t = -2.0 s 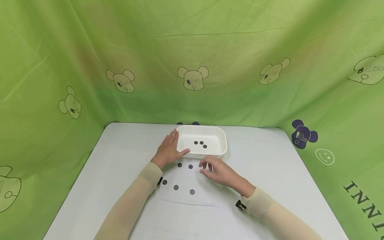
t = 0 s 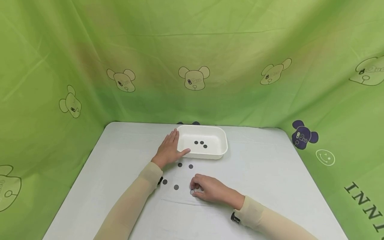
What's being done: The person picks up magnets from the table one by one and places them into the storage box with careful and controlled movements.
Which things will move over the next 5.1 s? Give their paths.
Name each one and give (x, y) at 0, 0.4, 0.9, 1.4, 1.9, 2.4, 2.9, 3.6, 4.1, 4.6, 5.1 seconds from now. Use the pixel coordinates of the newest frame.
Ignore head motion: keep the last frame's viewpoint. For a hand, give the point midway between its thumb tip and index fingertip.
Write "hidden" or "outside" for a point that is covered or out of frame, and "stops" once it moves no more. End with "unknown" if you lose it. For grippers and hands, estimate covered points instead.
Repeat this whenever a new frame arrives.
dark round magnet: (192, 192) (192, 192) (192, 192) (193, 193) (192, 193) (192, 195) (193, 192) (198, 177) (201, 166) (203, 156) (205, 149)
right hand: (202, 192) (202, 193) (202, 193) (202, 193) (202, 194) (202, 195) (204, 191) (209, 178) (211, 167) (214, 157) (216, 149)

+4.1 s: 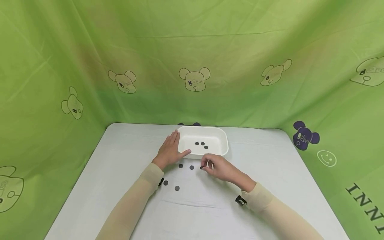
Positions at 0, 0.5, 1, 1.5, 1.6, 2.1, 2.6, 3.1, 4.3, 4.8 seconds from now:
dark round magnet: (202, 167) (204, 157) (206, 150) (207, 149) (207, 148) (206, 149) stops
right hand: (212, 168) (215, 158) (217, 149) (218, 148) (218, 148) (217, 149) (217, 151) (217, 151) (216, 147) (223, 139)

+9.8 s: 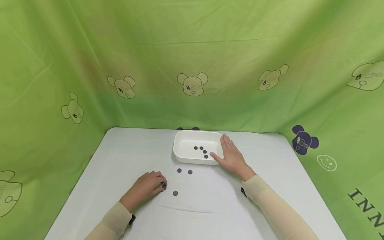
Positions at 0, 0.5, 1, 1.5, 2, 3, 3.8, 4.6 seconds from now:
dark round magnet: (164, 187) (164, 188) (166, 188) (173, 173) (180, 159) (192, 150) stops
left hand: (174, 188) (174, 189) (176, 187) (183, 174) (191, 160) (202, 150) stops

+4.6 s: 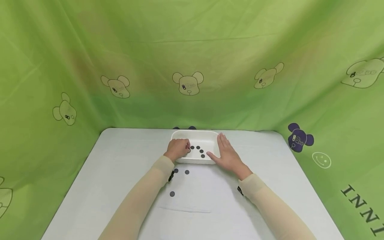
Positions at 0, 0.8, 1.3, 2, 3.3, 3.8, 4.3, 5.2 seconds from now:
left hand: (200, 150) (199, 150) (199, 147) (193, 143) (182, 165) (185, 169) (186, 171) (186, 172)

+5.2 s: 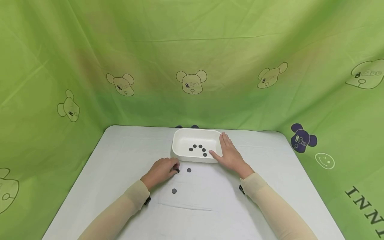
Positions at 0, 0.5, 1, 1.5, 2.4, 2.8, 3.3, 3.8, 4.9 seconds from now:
dark round magnet: (178, 171) (179, 170) (182, 161) (186, 151) (189, 150) (190, 151) (191, 152) stops
left hand: (188, 171) (189, 170) (192, 161) (196, 151) (200, 149) (201, 150) stops

